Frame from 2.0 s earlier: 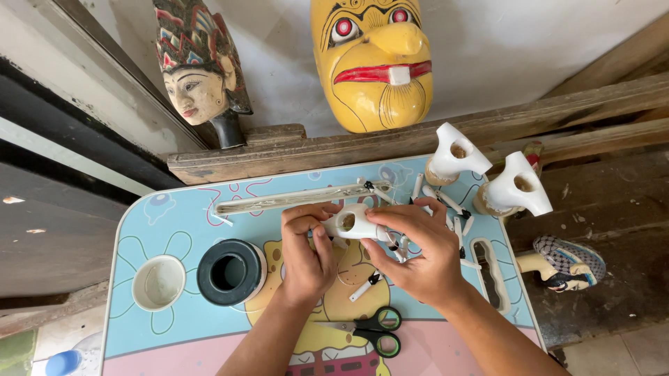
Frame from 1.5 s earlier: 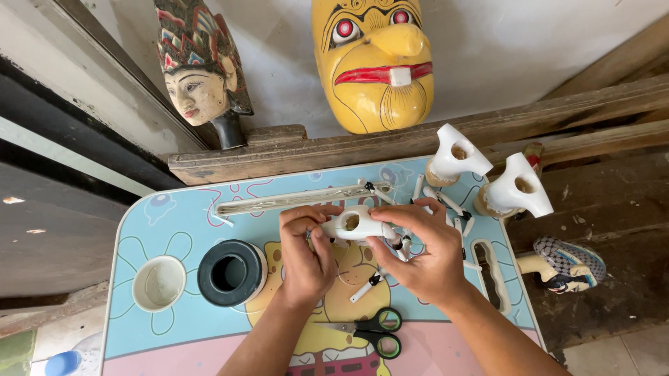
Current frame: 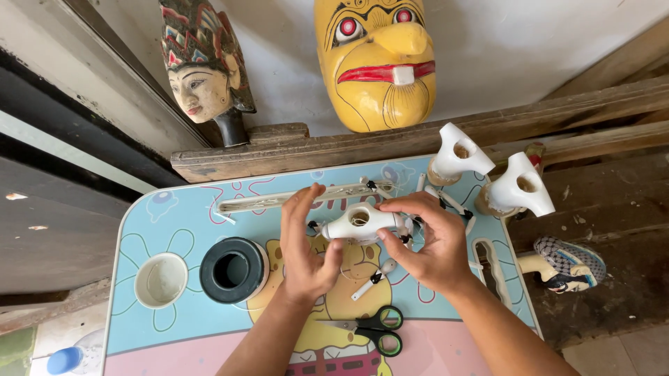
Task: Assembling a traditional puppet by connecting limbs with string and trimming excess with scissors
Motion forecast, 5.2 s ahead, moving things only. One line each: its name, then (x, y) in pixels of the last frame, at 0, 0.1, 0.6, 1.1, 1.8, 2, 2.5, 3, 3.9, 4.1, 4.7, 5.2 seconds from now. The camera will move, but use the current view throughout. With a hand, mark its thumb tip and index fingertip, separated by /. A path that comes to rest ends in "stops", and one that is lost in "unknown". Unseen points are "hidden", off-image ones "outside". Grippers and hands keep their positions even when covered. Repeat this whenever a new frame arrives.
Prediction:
white puppet torso with jointed arms strung on: (361, 223) (360, 223) (359, 227) (358, 226) (361, 222) (361, 221) (364, 219) (363, 216) (372, 215) (373, 215) (368, 218) (367, 218)
left hand: (336, 243)/(312, 187) (342, 236)/(323, 193) (345, 232)/(356, 226) (329, 229)/(336, 219) (317, 220)/(324, 217) (313, 220)/(321, 216) (307, 218)/(313, 211) (333, 223)/(331, 210) (358, 235)/(360, 233) (362, 239)/(356, 227) (364, 237)/(358, 226) (361, 234)/(357, 224)
right hand: (381, 232)/(382, 207) (379, 233)/(381, 209) (373, 242)/(376, 220) (379, 239)/(379, 216) (381, 232)/(384, 209) (382, 231)/(386, 209) (384, 228)/(388, 207) (388, 219)/(375, 205) (371, 231)/(366, 220) (374, 230)/(368, 223) stops

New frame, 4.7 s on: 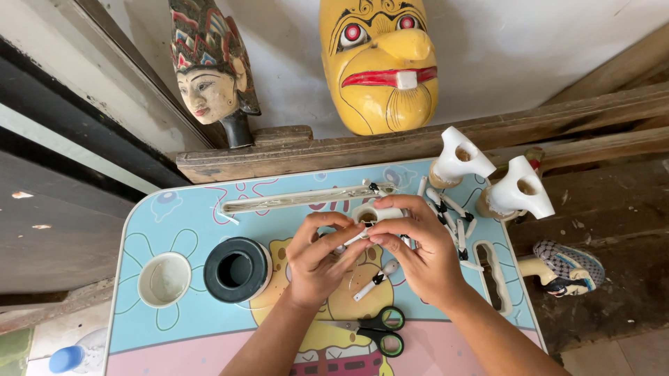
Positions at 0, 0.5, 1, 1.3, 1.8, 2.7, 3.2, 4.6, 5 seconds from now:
white puppet torso with jointed arms strung on: (371, 218) (371, 218) (371, 220) (371, 220) (368, 222) (363, 229) (368, 232) (365, 238) (363, 238)
left hand: (367, 237)/(362, 226) (365, 234)/(361, 224) (363, 230)/(360, 227) (361, 230)/(360, 226) (363, 233)/(362, 229) (367, 261)/(365, 259) (367, 249)/(367, 244) (375, 251)/(379, 249) (377, 247)/(380, 247)
right hand: (378, 233)/(368, 230) (378, 232)/(371, 228) (425, 211)/(423, 214) (416, 231)/(412, 227) (378, 234)/(375, 211) (371, 246)/(389, 214) (369, 251)/(387, 216) (383, 244)/(387, 239) (386, 239)/(387, 235)

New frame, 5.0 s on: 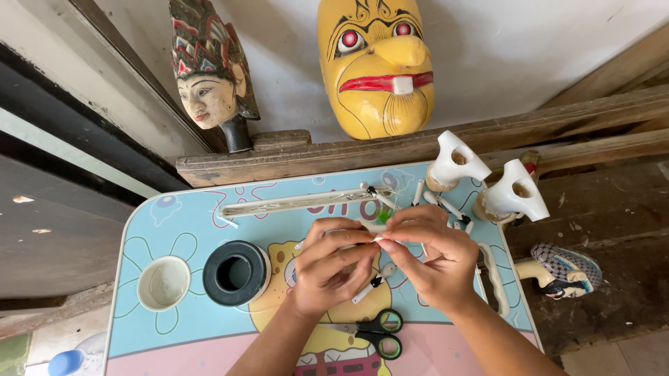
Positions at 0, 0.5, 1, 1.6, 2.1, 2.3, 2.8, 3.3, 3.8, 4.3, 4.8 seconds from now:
left hand: (374, 249)/(377, 248) (363, 249)/(369, 238) (361, 239)/(362, 239) (362, 239)/(363, 234) (364, 243)/(364, 236) (363, 243)/(365, 236) (359, 241)/(365, 238) (367, 244)/(365, 244) (365, 237)/(364, 230) stops
right hand: (383, 241)/(384, 237) (371, 244)/(370, 244) (365, 243)/(365, 243) (371, 239)/(370, 234) (372, 237)/(380, 235) (374, 236)/(375, 234) (373, 238)/(373, 234) (378, 239)/(374, 238) (381, 236)/(372, 235) (382, 234)/(374, 230) (375, 233)/(375, 231)

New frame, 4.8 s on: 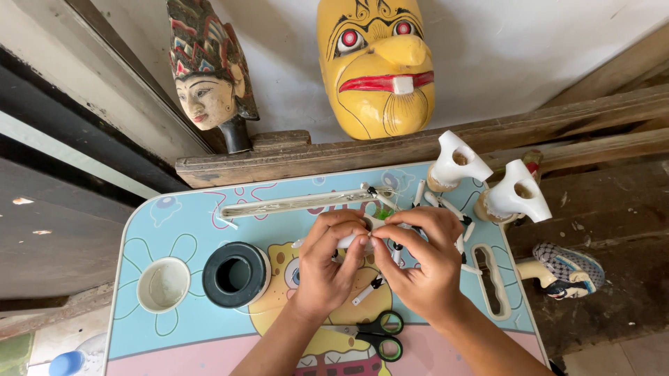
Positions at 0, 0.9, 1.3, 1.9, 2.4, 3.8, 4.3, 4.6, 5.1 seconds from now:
white puppet torso with jointed arms strung on: (360, 237) (362, 236) (363, 234) (364, 235) (361, 227) (355, 262) stops
left hand: (361, 238)/(365, 231) (369, 240)/(371, 226) (365, 238)/(367, 233) (368, 241)/(374, 235) (346, 231)/(351, 228) (374, 242)/(372, 235) (374, 241)/(371, 243) (374, 243)/(373, 239) (372, 239)/(370, 243)
right hand: (375, 234)/(375, 232) (383, 234)/(381, 229) (387, 236)/(381, 233) (393, 235)/(386, 234) (393, 221)/(389, 215) (377, 238)/(378, 235) (397, 233)/(389, 231) (400, 227)/(387, 233) (406, 218)/(406, 203)

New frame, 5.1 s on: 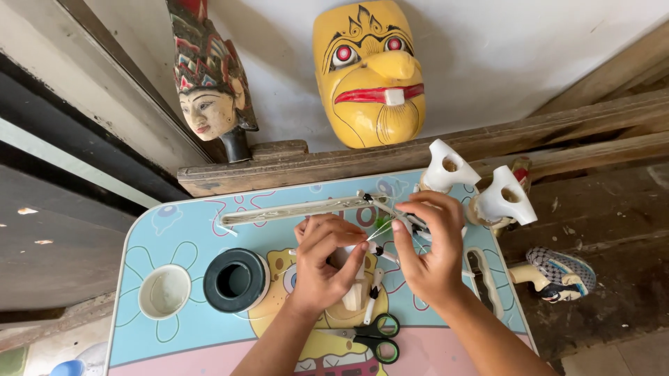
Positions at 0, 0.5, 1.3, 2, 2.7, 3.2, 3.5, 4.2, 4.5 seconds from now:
left hand: (367, 242)/(366, 247) (367, 242)/(365, 245) (359, 238)/(357, 239) (343, 237)/(343, 241) (350, 235)/(349, 235) (370, 248)/(365, 242) (363, 242)/(360, 239) (360, 239)/(354, 241) (355, 234)/(346, 240)
right hand: (399, 222)/(399, 207) (369, 241)/(372, 237) (374, 235)/(374, 237) (375, 230)/(373, 228) (367, 255)/(370, 255) (369, 250)/(369, 244) (369, 244)/(370, 234) (368, 244)/(360, 229) (366, 239)/(362, 231)

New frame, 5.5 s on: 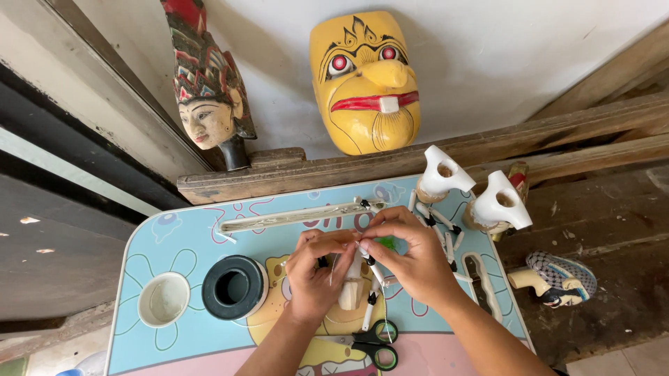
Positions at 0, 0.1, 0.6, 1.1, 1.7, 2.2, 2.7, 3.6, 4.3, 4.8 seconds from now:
white puppet torso with jointed arms strung on: (351, 269) (351, 270) (351, 270) (350, 268) (353, 264) (361, 250) (362, 254) (365, 252) (364, 258) (366, 261)
left hand: (356, 244)/(344, 252) (356, 244)/(343, 251) (356, 243)/(342, 253) (356, 242)/(344, 252) (351, 240)/(336, 239) (338, 243)/(321, 254) (339, 236)/(344, 234) (334, 234)/(344, 234) (343, 261)/(340, 271) (347, 254)/(353, 260)
right hand: (364, 245)/(360, 237) (366, 242)/(363, 238) (366, 242)/(366, 238) (386, 225)/(379, 224) (385, 223)/(380, 221) (389, 225)/(384, 224) (388, 222)/(383, 219) (394, 219)/(390, 223) (387, 217)/(382, 218) (387, 217)/(382, 217)

